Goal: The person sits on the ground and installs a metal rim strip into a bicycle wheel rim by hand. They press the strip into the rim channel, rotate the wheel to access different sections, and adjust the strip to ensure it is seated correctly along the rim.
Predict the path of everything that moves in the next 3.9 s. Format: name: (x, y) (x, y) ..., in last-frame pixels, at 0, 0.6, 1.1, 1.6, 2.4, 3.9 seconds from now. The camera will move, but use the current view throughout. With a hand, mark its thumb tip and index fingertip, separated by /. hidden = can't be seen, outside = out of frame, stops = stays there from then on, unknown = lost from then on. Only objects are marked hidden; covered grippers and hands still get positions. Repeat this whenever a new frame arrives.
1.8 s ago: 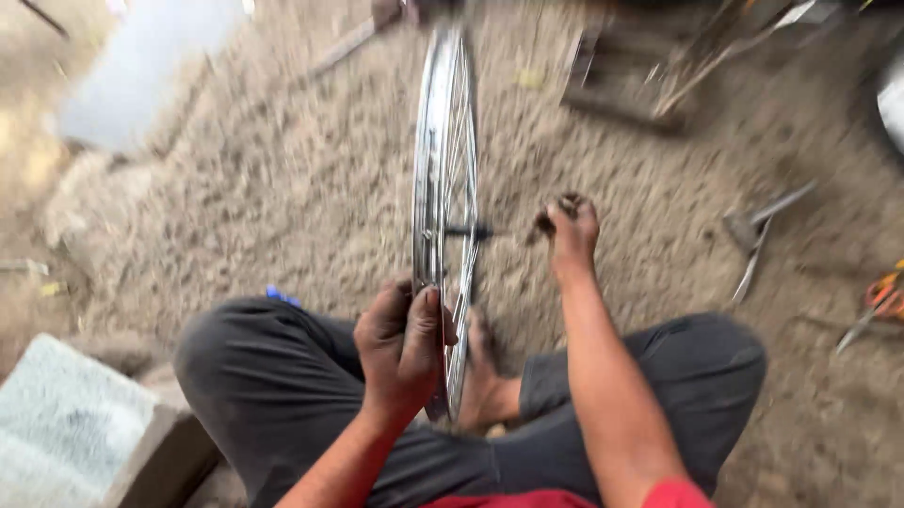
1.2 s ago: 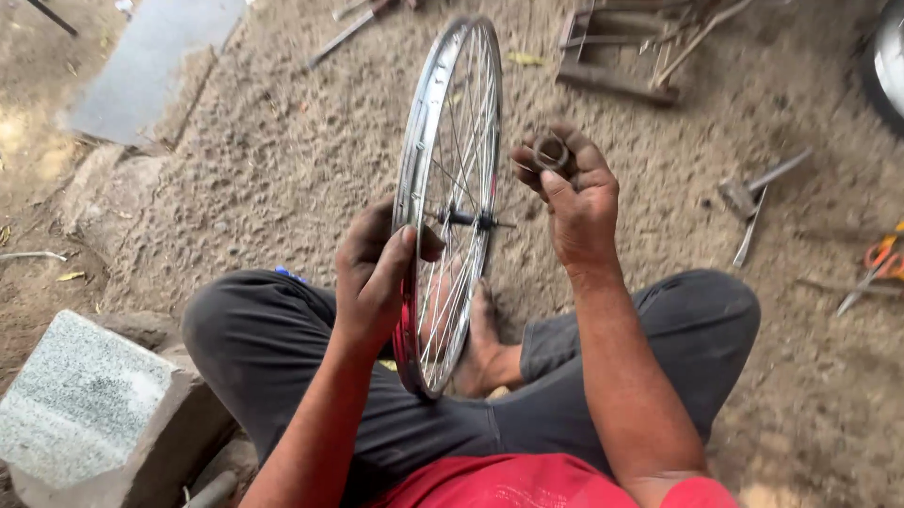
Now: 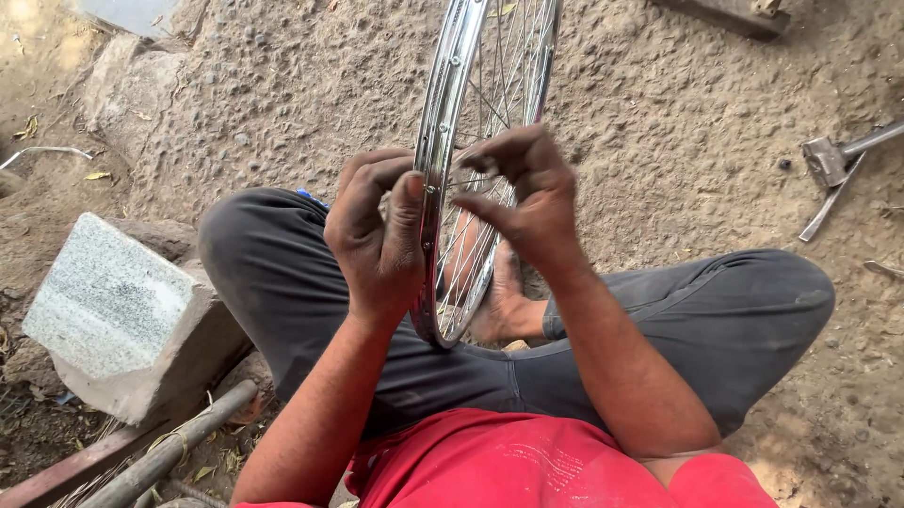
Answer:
silver spoked bicycle wheel: (487, 148) (484, 151) (487, 149) (497, 123) (510, 128) (509, 139)
ring-shaped metal spoke wrench: (473, 179) (459, 185) (458, 196) hidden hidden hidden
left hand: (420, 177)/(425, 173) (434, 182)/(420, 171) (432, 185)/(412, 167) (460, 189)/(440, 153) (495, 184)/(470, 159) (482, 211)/(454, 190)
right hand: (455, 199)/(488, 154) (441, 200)/(450, 172) (446, 209)/(461, 196) (468, 211)/(489, 163) (536, 184)/(514, 167) (497, 179)/(520, 176)

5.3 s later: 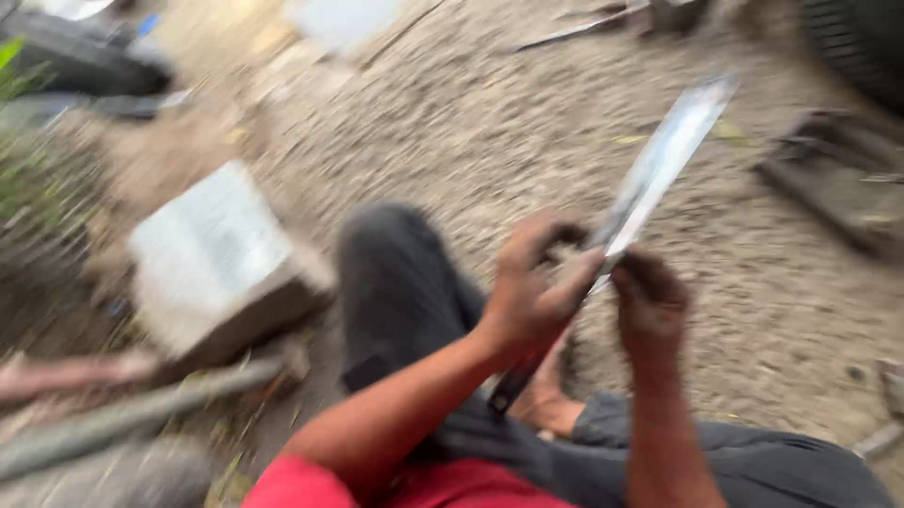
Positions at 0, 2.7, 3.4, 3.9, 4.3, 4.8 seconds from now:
silver spoked bicycle wheel: (624, 233) (640, 248) (641, 252) (654, 226) (627, 228) (635, 231)
right hand: (616, 268)/(623, 249) (630, 289)/(646, 273) (648, 280)/(644, 262) (663, 293)/(661, 247) (641, 269)/(640, 257) (637, 265)/(636, 242)

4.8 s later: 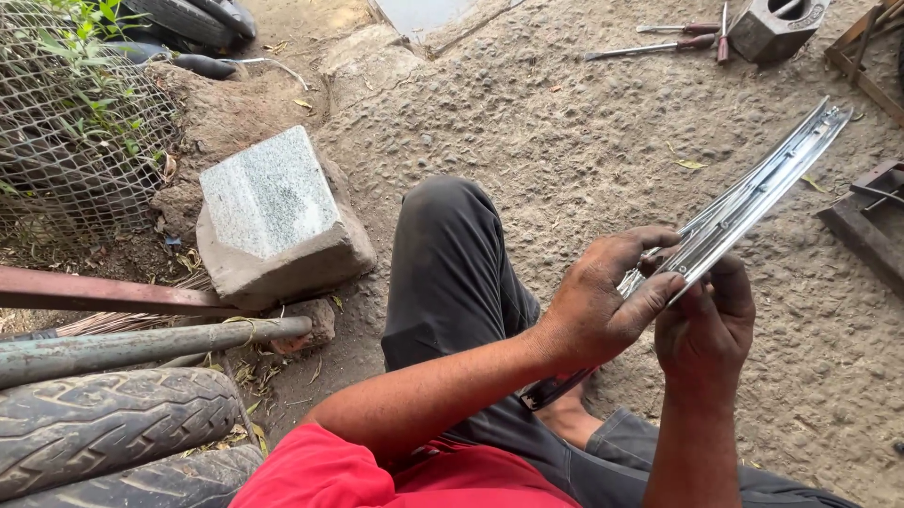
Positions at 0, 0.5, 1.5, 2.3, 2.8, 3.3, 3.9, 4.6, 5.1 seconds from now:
silver spoked bicycle wheel: (699, 247) (688, 249) (672, 250) (672, 231) (664, 250) (671, 254) (661, 250) (662, 238) (648, 237)
ring-shaped metal spoke wrench: hidden hidden hidden hidden (585, 233) (593, 236) (626, 237) (670, 238) (670, 248)
left hand: (676, 285)/(673, 237) (650, 281)/(649, 237) (618, 268)/(617, 239) (619, 269)/(612, 232) (559, 236)/(553, 223) (562, 237)/(557, 223) (567, 235)/(566, 216) (574, 235)/(575, 210) (568, 230)/(572, 208)
right hand: (693, 283)/(697, 260) (669, 280)/(678, 249) (650, 278)/(653, 260) (632, 259)/(624, 230) (559, 246)/(590, 204) (580, 245)/(598, 235) (591, 247)/(642, 244) (636, 244)/(685, 219) (636, 242)/(690, 233)

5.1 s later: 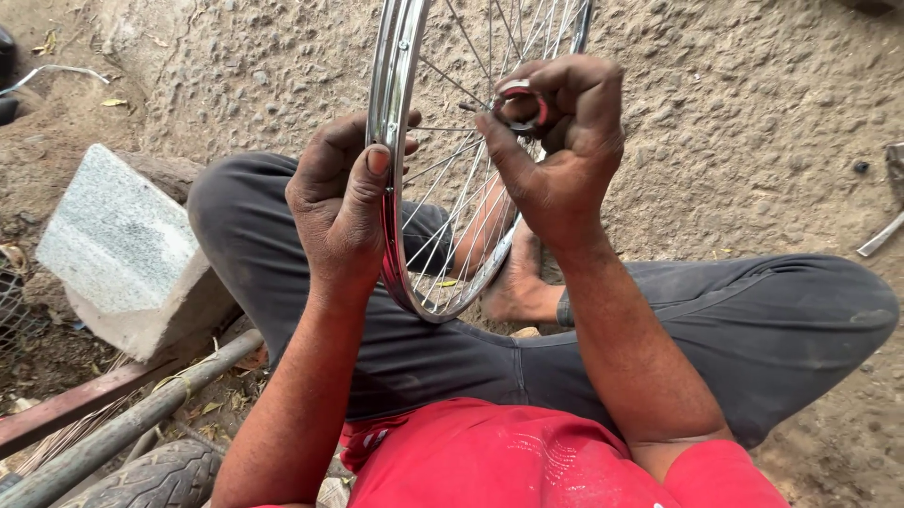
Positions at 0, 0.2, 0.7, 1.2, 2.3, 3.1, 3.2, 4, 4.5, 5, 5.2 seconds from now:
silver spoked bicycle wheel: (483, 110) (482, 114) (486, 115) (490, 119) (488, 119) (516, 128) (518, 129) (514, 130) (506, 127) (523, 125) (539, 87)
ring-shaped metal spoke wrench: (520, 107) (542, 82) (550, 65) (465, 126) (430, 120) (471, 137) (474, 141) (474, 144) (464, 143) hidden hidden
left hand: (380, 154)/(383, 117) (382, 151)/(384, 115) (382, 151)/(389, 117) (384, 154)/(392, 118) (383, 153)/(380, 107) (431, 172)/(420, 128) (431, 171)/(417, 121) (436, 170)/(410, 102) (427, 165)/(409, 105) (458, 187)/(432, 129) (493, 179)/(463, 116)
right hand: (482, 117)/(532, 77) (501, 106)/(547, 40) (528, 95)/(564, 35) (433, 145)/(487, 114) (431, 152)/(425, 107) (469, 138)/(442, 122) (462, 157)/(447, 113) (452, 163)/(477, 155) (468, 162)/(473, 122) (477, 187)/(481, 119) (504, 173)/(498, 110)

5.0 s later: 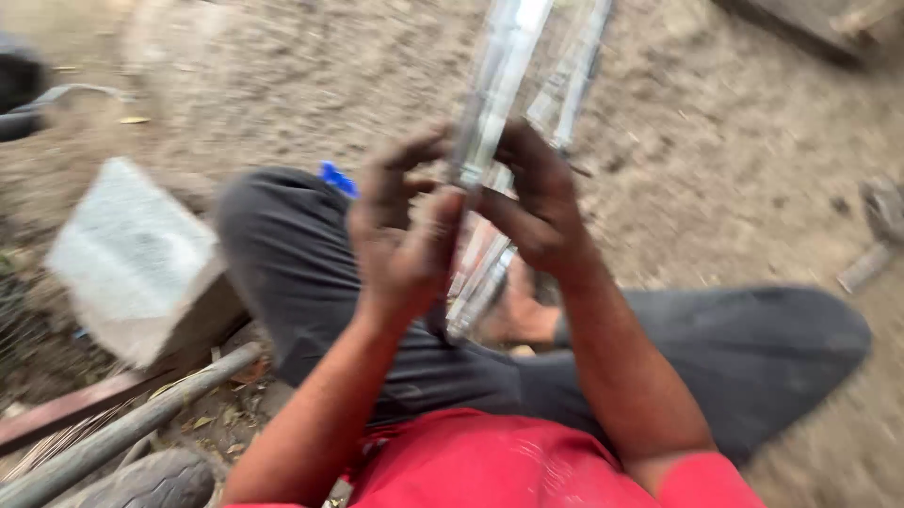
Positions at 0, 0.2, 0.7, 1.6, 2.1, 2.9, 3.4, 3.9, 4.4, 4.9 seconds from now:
silver spoked bicycle wheel: (520, 148) (535, 116) (536, 108) (525, 149) (523, 125) (500, 124) (512, 160) (513, 158) (514, 161) (534, 118)
ring-shaped metal spoke wrench: hidden hidden hidden (469, 180) (515, 162) (487, 173) (471, 179) (453, 194) hidden hidden
left hand: (460, 201)/(437, 149) (492, 195)/(467, 138) (500, 181)/(478, 136) (439, 189)/(429, 148) (476, 180)/(460, 146) (440, 170)/(428, 115) (436, 219)/(425, 179) (427, 219)/(404, 176) (454, 186)/(449, 162) (476, 182)/(462, 147)
right hand: (477, 203)/(483, 143) (502, 192)/(498, 135) (532, 167)/(521, 121) (476, 151)/(446, 129) (483, 169)/(506, 134) (456, 171)/(472, 168) (475, 202)/(467, 182) (435, 219)/(439, 184) (482, 176)/(470, 157) (502, 185)/(510, 170)

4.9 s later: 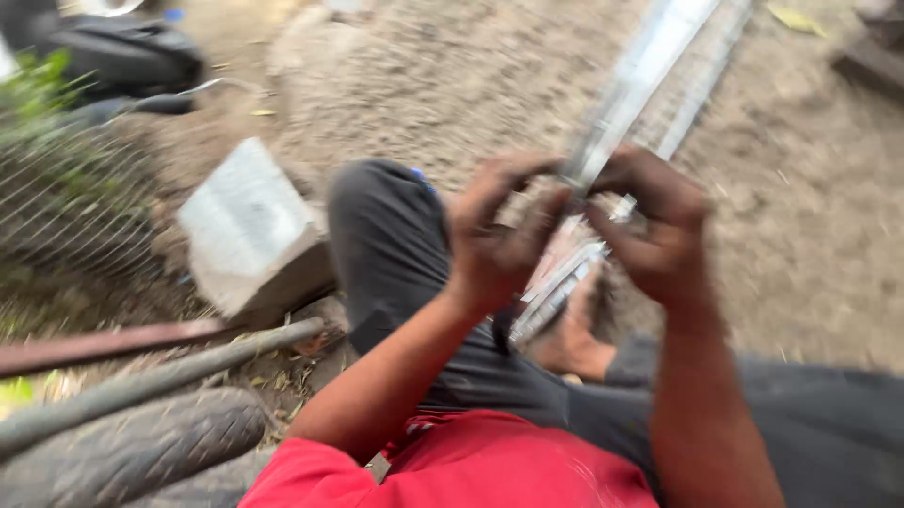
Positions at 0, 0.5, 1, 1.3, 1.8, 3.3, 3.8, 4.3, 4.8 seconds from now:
silver spoked bicycle wheel: (629, 148) (628, 157) (629, 147) (621, 143) (621, 147) (598, 143) (614, 144) (625, 146) (615, 144)
ring-shaped metal spoke wrench: hidden hidden (613, 197) (614, 189) (610, 190) (612, 161) (605, 170) (598, 179) (592, 187)
left hand: (563, 197)/(556, 163) (575, 204)/(553, 158) (577, 198)/(559, 154) (570, 192)/(559, 157) (570, 193)/(567, 156) (536, 169)/(536, 152) (564, 180)/(554, 144) (577, 191)/(562, 155) (563, 194)/(544, 161)
right hand: (585, 206)/(596, 194) (576, 194)/(585, 151) (578, 181)/(607, 167) (596, 187)/(615, 174) (574, 200)/(601, 150) (605, 182)/(630, 150) (597, 182)/(583, 158) (576, 197)/(596, 168) (580, 194)/(601, 182)

